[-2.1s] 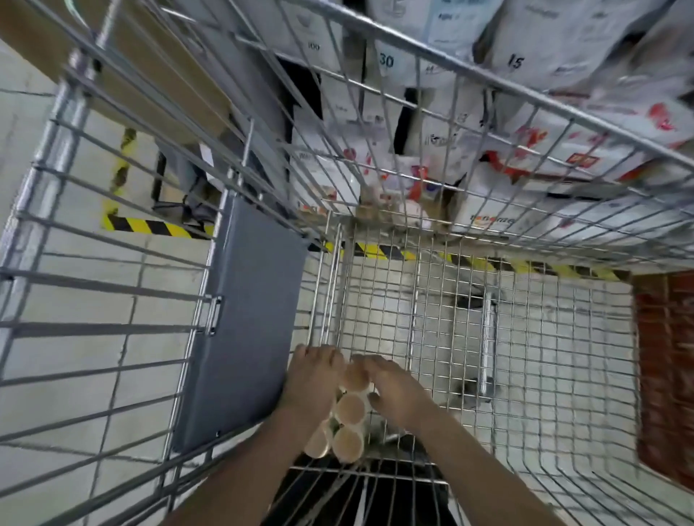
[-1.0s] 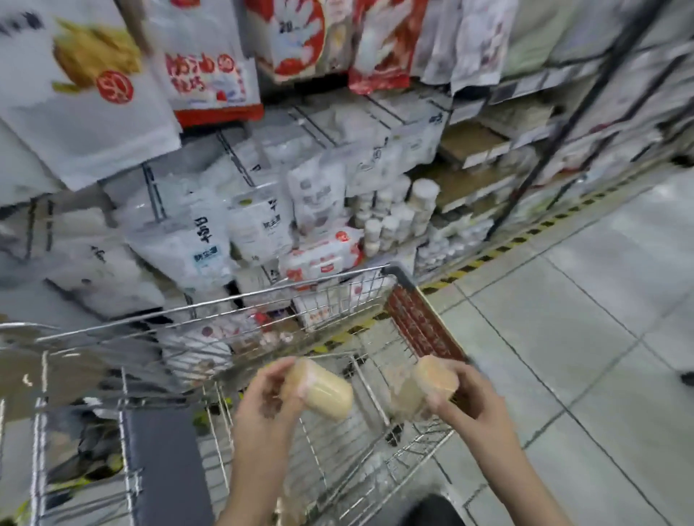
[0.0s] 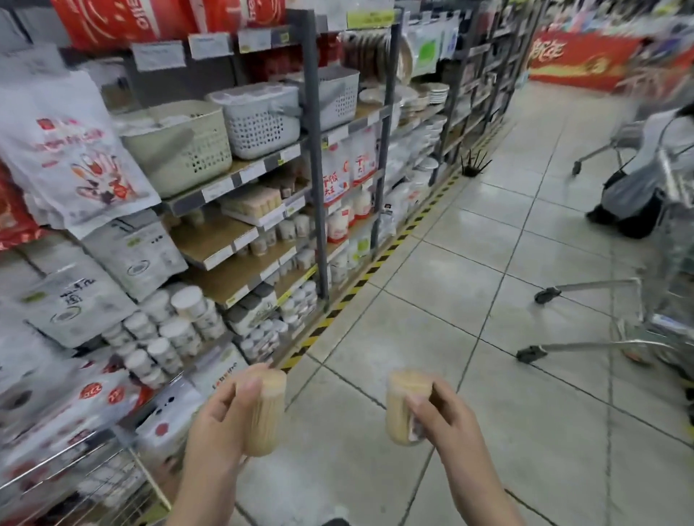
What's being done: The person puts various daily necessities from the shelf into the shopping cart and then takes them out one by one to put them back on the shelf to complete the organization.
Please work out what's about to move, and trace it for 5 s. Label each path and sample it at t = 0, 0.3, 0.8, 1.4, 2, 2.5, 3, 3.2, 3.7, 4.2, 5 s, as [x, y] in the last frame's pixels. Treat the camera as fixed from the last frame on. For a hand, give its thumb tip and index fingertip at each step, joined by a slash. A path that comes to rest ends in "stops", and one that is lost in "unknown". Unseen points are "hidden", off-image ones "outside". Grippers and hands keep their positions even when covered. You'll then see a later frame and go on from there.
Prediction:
clear toothpick jar: [264, 410] [313, 287] [398, 162] [390, 112] [353, 48] [340, 66] [339, 76] [342, 73] [342, 73] [349, 63] hidden
clear toothpick jar: [408, 407] [424, 280] [450, 180] [424, 108] [383, 55] [356, 51] [351, 68] [351, 68] [352, 67] [357, 60] hidden
left hand: [259, 374]/[271, 371] [296, 261]/[318, 264] [396, 141]/[397, 149] [384, 104]/[375, 109] [354, 44]/[344, 43] [344, 66]/[334, 60] [343, 77]/[334, 73] [343, 71]/[337, 72] [339, 70]/[335, 70] [349, 88]/[340, 92] [446, 252]/[443, 250]
right hand: [407, 401]/[393, 381] [426, 272]/[414, 271] [452, 172]/[445, 174] [424, 106]/[417, 107] [386, 54]/[379, 52] [353, 64]/[351, 46] [353, 73]/[336, 73] [348, 72]/[336, 71] [349, 67]/[337, 70] [354, 78]/[346, 78] [393, 220]/[383, 231]

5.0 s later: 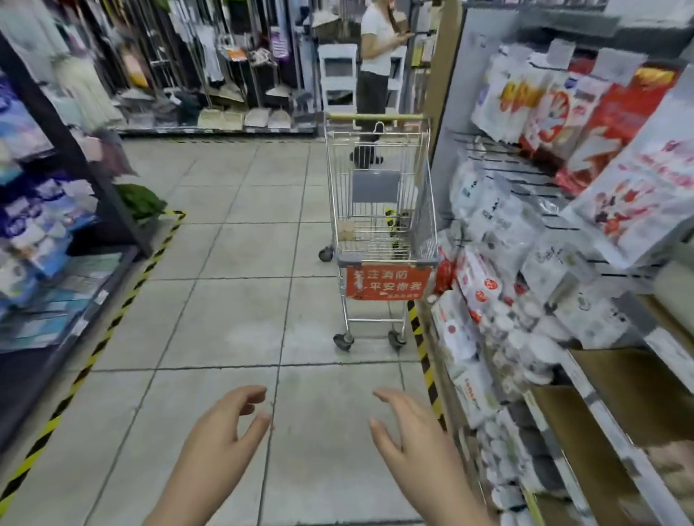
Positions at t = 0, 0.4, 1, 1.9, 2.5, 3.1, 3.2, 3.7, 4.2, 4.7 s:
toothpick jar with green label: hidden hidden hidden hidden hidden hidden hidden [356, 218] [365, 161] [356, 134]
clear toothpick jar: hidden hidden hidden [348, 225] [348, 225] [347, 229] [347, 229] [358, 227] [364, 168] [333, 144]
left hand: [267, 416]/[270, 396] [281, 260]/[284, 248] [231, 189]/[233, 185] [319, 143]/[324, 143] [352, 195]/[354, 200] [346, 221]/[351, 224] [346, 222]/[351, 225] [352, 216]/[361, 220] [361, 162]/[371, 158] [350, 132]/[365, 138]
right hand: [370, 410]/[368, 379] [333, 284]/[335, 276] [290, 182]/[293, 180] [338, 175]/[344, 177] [345, 213]/[352, 217] [343, 232]/[352, 231] [343, 233]/[351, 232] [350, 228]/[361, 232] [360, 168]/[368, 177] [332, 148]/[340, 156]

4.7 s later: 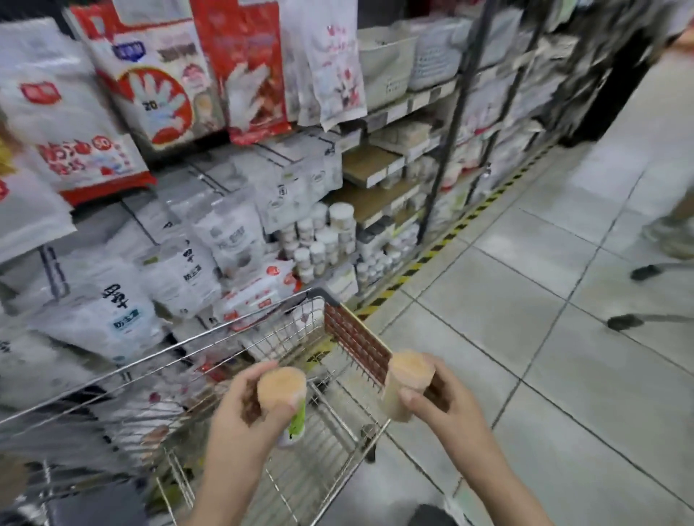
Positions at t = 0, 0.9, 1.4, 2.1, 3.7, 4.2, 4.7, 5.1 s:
toothpick jar with green label: [283, 405] [582, 209] [579, 116] [571, 59] hidden [505, 4] [500, 17] [506, 10]
clear toothpick jar: [407, 385] [677, 234] [656, 139] [613, 65] [523, 2] [521, 8] [519, 11] [514, 16]
left hand: [303, 410]/[283, 371] [608, 195]/[566, 193] [585, 109]/[579, 103] [575, 52]/[565, 50] unknown
right hand: [401, 398]/[398, 368] [670, 240]/[663, 221] [652, 139]/[648, 134] [617, 63]/[605, 62] [519, 11]/outside [525, 5]/[511, 8] outside/[509, 1] [510, 10]/[502, 8]

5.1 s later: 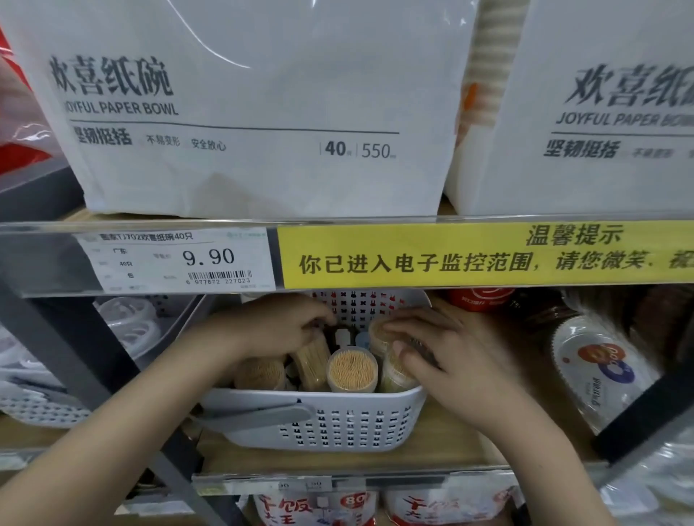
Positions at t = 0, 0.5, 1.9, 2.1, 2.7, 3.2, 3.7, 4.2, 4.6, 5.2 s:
clear toothpick jar: [311, 358] [307, 368] [313, 381] [313, 381] [313, 381] [313, 381] hidden hidden hidden hidden
toothpick jar with green label: [384, 334] [383, 333] [375, 320] [373, 322] [375, 317] [373, 319] hidden hidden hidden hidden
left hand: [317, 329]/[338, 320] [312, 363]/[335, 339] [363, 363]/[369, 347] [358, 356]/[364, 340] [359, 358]/[360, 322] [316, 332]/[317, 307] outside unknown
right hand: [393, 341]/[375, 321] [396, 343]/[374, 327] [379, 331]/[360, 313] [367, 336]/[365, 316] [363, 319]/[347, 291] [385, 316]/[377, 310] outside unknown

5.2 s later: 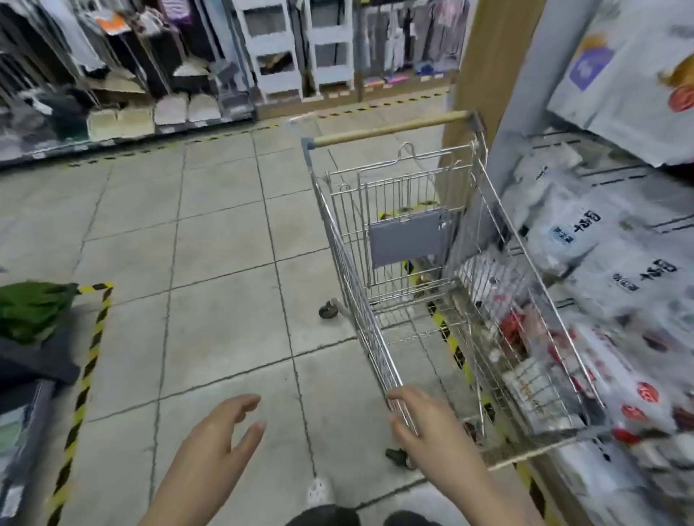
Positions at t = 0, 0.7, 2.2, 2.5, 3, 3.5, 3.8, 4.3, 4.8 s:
toothpick jar with green label: hidden [360, 236] [378, 301] [419, 256] [520, 325] outside hidden hidden hidden
clear toothpick jar: hidden [366, 244] [414, 279] [439, 234] [526, 275] hidden hidden hidden hidden
left hand: [263, 420]/[261, 396] [360, 232]/[371, 232] [372, 299]/[385, 300] [411, 264]/[433, 251] [510, 324]/[554, 341] unknown
right hand: [387, 410]/[379, 390] [385, 314]/[387, 311] [392, 316]/[407, 312] [420, 290]/[441, 299] [509, 440]/[555, 478] unknown

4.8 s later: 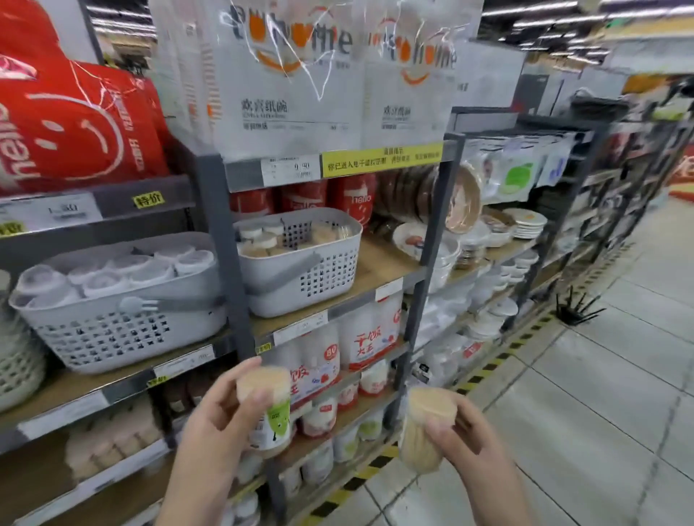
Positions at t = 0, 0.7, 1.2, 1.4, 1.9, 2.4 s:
toothpick jar with green label: [266, 410] [302, 210] [299, 221] [300, 228] [299, 239] [303, 237]
clear toothpick jar: [426, 428] [379, 224] [347, 200] [332, 202] [302, 220] [303, 221]
left hand: [266, 392]/[267, 362] [305, 199]/[292, 191] [308, 221]/[303, 214] [309, 232]/[304, 227] [304, 236]/[295, 225] [300, 226]/[295, 220]
right hand: [419, 429]/[415, 399] [381, 223]/[380, 214] [349, 206]/[351, 186] [332, 203]/[335, 187] [303, 224]/[293, 211] [311, 210]/[302, 204]

